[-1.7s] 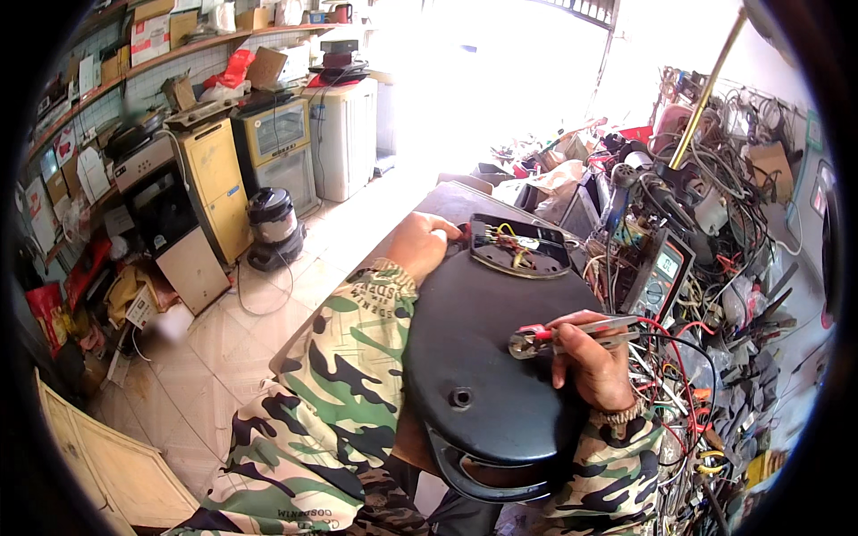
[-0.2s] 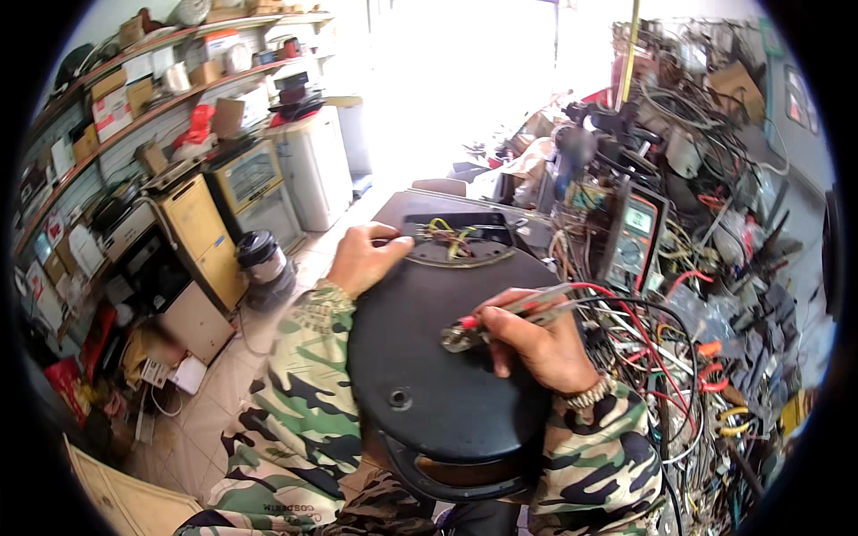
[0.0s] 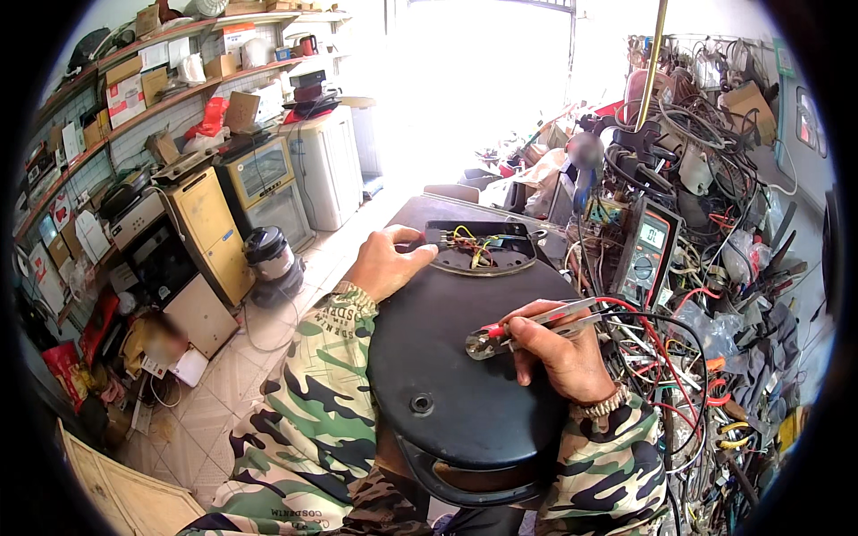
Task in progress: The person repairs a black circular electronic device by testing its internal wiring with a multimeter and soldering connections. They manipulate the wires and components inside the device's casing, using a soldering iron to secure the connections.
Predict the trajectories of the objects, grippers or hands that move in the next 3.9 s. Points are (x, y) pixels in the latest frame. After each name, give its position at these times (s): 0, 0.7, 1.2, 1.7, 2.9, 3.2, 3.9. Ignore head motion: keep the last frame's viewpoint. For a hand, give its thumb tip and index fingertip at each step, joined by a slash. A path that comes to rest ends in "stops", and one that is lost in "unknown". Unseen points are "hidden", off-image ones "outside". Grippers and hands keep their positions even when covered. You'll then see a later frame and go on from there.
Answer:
red and black multimeter probes: (547, 322) (547, 321) (533, 321) stops
left hand: (430, 250)/(414, 237) (429, 250)/(414, 236) (416, 241)/(406, 235) stops
right hand: (516, 319)/(503, 329) (515, 319)/(504, 332) (505, 322)/(498, 341) stops

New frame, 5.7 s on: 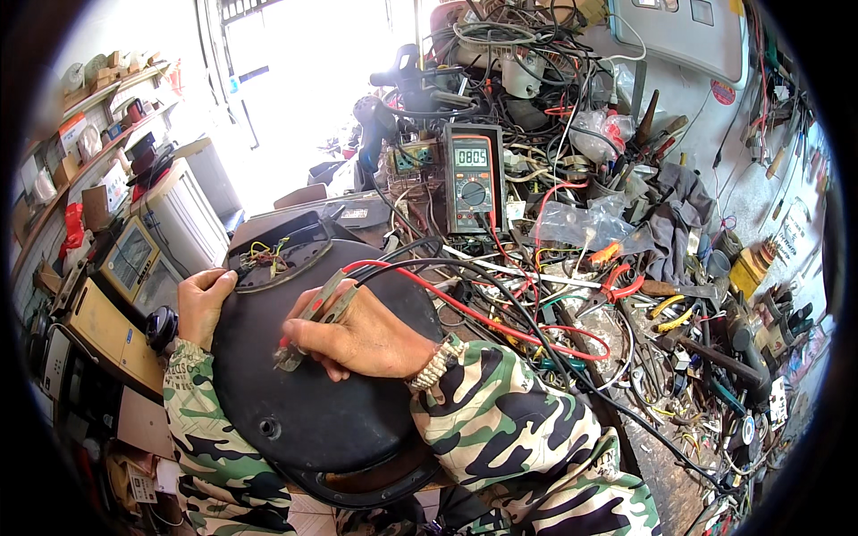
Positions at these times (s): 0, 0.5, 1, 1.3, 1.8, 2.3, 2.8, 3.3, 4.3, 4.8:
round black electric griddle: (323, 370) (323, 370) (323, 370) (323, 370) (323, 370) (323, 370) (323, 370) (323, 370) (320, 354) (328, 353)
red and black multimeter probes: (323, 304) (323, 303) (324, 304) (324, 304) (324, 308) (437, 277) (600, 261) hidden hidden hidden
black power plug with cord: (288, 358) (288, 358) (288, 358) (288, 358) (288, 358) (288, 358) (288, 358) (294, 369) (409, 283) (423, 281)
left hand: (230, 274)/(230, 276) (231, 274)/(230, 270) (230, 274)/(230, 275) (230, 274)/(229, 280) (233, 275)/(235, 285) (228, 267)/(240, 272) (245, 268)/(250, 254) (247, 274)/(246, 253) (232, 279)/(244, 273) (243, 286)/(256, 289)
right hand: (291, 326)/(299, 345) (290, 326)/(300, 345) (290, 327)/(301, 346) (290, 326)/(301, 346) (293, 324)/(305, 344) (427, 268)/(412, 274) (608, 252)/(602, 254) (378, 350)/(364, 320) (452, 299)/(455, 281) (465, 294)/(468, 278)

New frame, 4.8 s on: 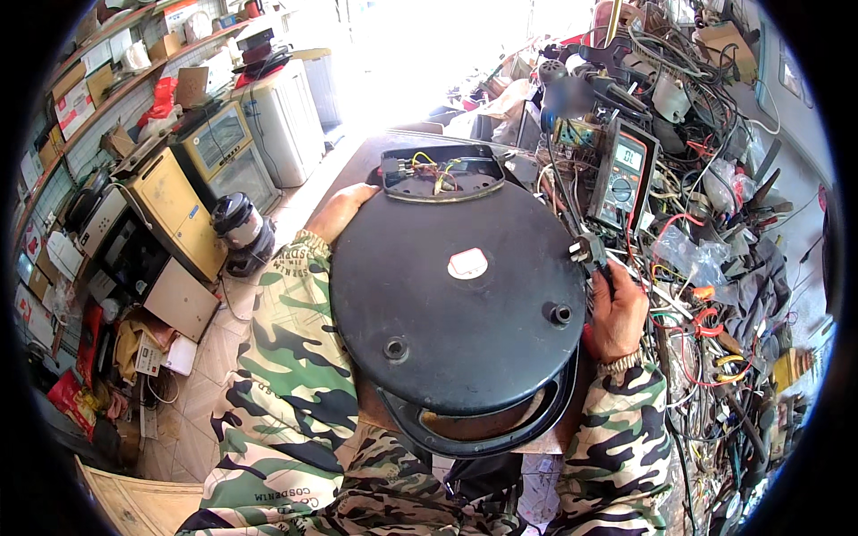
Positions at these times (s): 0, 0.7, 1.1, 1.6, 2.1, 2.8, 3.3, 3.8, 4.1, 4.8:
round black electric griddle: (460, 288) (458, 288) (461, 295) (445, 304) (444, 331) (436, 332) (441, 332) (450, 327) (452, 310) (452, 310)
black power plug with cord: (590, 252) (602, 348) hidden hidden hidden hidden hidden hidden hidden hidden
left hand: (372, 193)/(382, 201) (373, 178)/(386, 184) (359, 185)/(372, 196) (341, 240)/(350, 229) (308, 304)/(317, 289) (329, 233)/(334, 254) (331, 231)/(340, 248) (445, 184)/(448, 184) (445, 194)/(446, 193) (427, 159)/(429, 162)
right hand: (597, 277)/(603, 264) (615, 338)/(627, 312) (554, 396)/(579, 370) (531, 420)/(566, 394) (552, 408)/(570, 419) (546, 415)/(559, 431) (546, 418)/(561, 433) (555, 411)/(576, 419) (572, 431)/(580, 441) (628, 444)/(630, 448)

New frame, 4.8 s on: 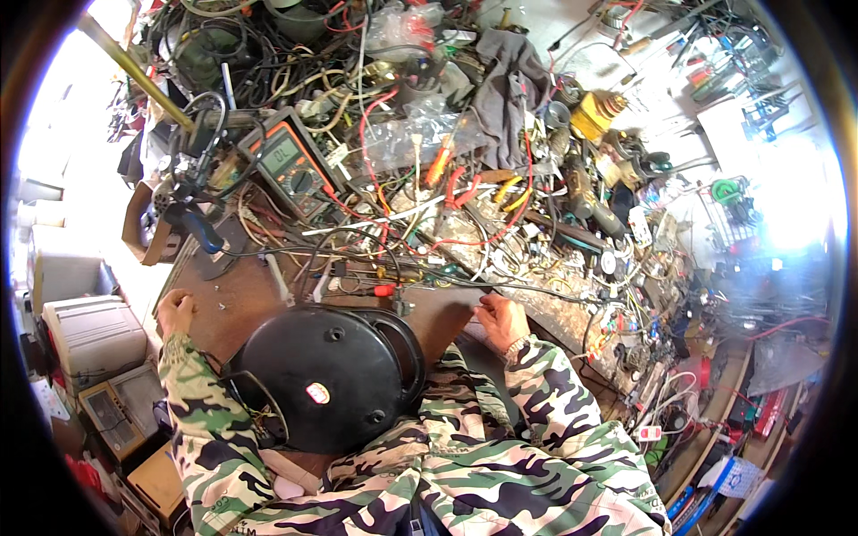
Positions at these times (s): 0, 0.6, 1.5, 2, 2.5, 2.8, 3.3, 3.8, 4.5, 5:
worn black and yellow cordless drill: (587, 201) (587, 201) (587, 201) (586, 185) (605, 171) (657, 235) (519, 381) (513, 404) (472, 406) (477, 396)
orange-handled screwdriver: (440, 161) (445, 156) (455, 216) (443, 214) stops
small metal screw: hidden hidden hidden hidden hidden hidden (349, 385) (360, 380) (347, 342) (349, 343)
left hand: (189, 298)/(190, 295) (328, 451)/(336, 442) (336, 438)/(338, 433) (368, 415)/(374, 407) (383, 403)/(388, 396) (365, 384)/(372, 379) (336, 385)/(345, 380) (345, 382)/(353, 373) (339, 345)/(347, 340) (338, 345)/(349, 341)
right hand: (476, 309)/(481, 302) (431, 187)/(432, 164) (456, 244)/(462, 211) (593, 217)/(591, 195) (616, 193)/(623, 177) (648, 268)/(651, 237) (514, 417)/(501, 395) (512, 420)/(492, 400) (486, 411)/(465, 378) (487, 401)/(472, 378)

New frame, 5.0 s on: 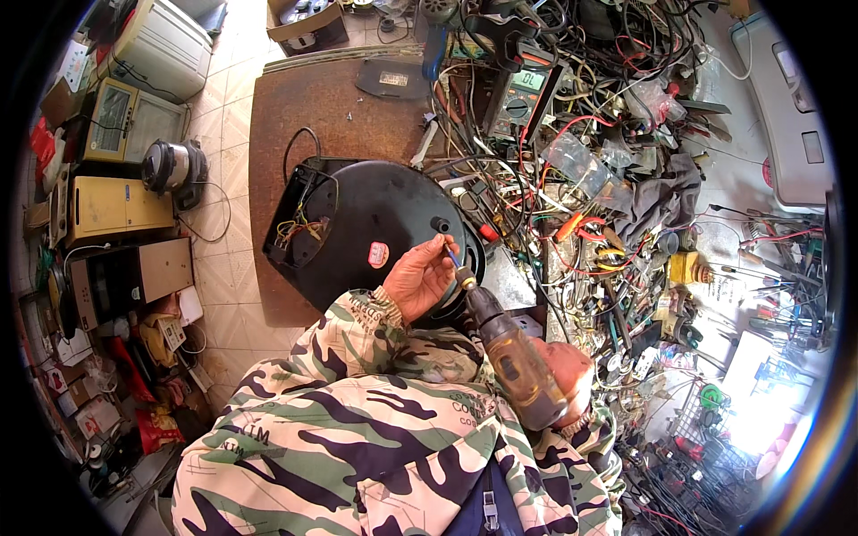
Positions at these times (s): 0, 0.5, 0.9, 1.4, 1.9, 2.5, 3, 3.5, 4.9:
worn black and yellow cordless drill: (517, 362) (529, 323) (523, 290) (512, 280) (500, 270) (501, 246) (497, 245) (498, 244) (653, 315)
left hand: (435, 236)/(446, 241) (438, 243)/(457, 242) (439, 246)/(458, 247) (439, 245)/(458, 247) (442, 246)/(459, 247) (445, 245)/(462, 247) (447, 245)/(464, 249) (455, 251)/(468, 251) (290, 268)/(297, 242)
right hand: (517, 372)/(526, 346) (523, 351)/(523, 328) (521, 329)/(525, 292) (517, 317)/(520, 285) (516, 300)/(526, 286) (525, 274)/(529, 258) (522, 272)/(527, 259) (525, 264)/(534, 251) (633, 314)/(641, 282)

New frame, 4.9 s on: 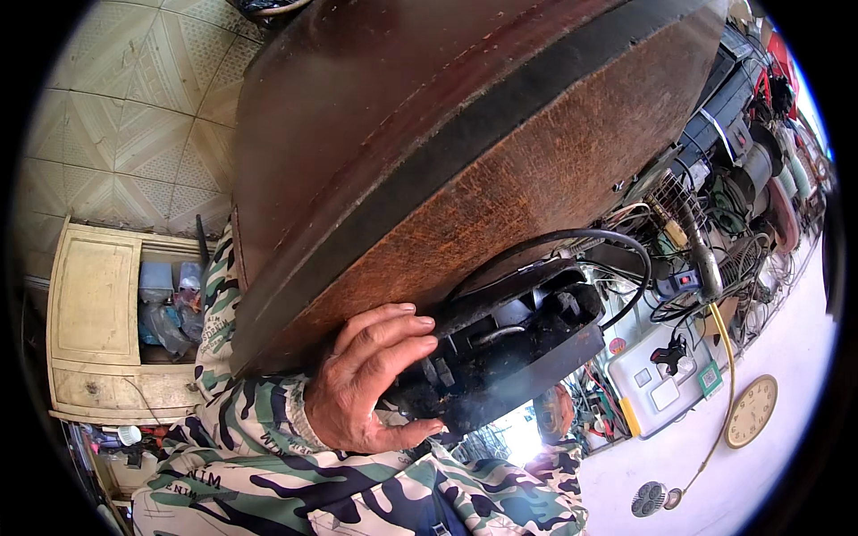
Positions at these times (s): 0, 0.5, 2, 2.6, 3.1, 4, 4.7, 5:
round black electric griddle: (496, 348) (502, 360) (512, 355) (471, 322) (451, 303) (447, 285) (442, 269) (442, 269)
worn black and yellow cordless drill: (550, 415) hidden (549, 417) (534, 392) (528, 388) (522, 365) (523, 365) (524, 372)
left hand: (440, 418)/(429, 339) (448, 425)/(443, 343) (487, 351)/(511, 323) (488, 334)/(502, 310) (469, 304)/(474, 287) (448, 290)/(481, 258) (441, 234)/(448, 225) (455, 234)/(448, 225)
right hand: (541, 406)/(553, 393) (537, 421)/(551, 408) (541, 399)/(553, 386) (538, 386)/(553, 376) (544, 381)/(548, 370) (540, 363)/(542, 356) (540, 363)/(542, 359) (539, 375)/(546, 365)

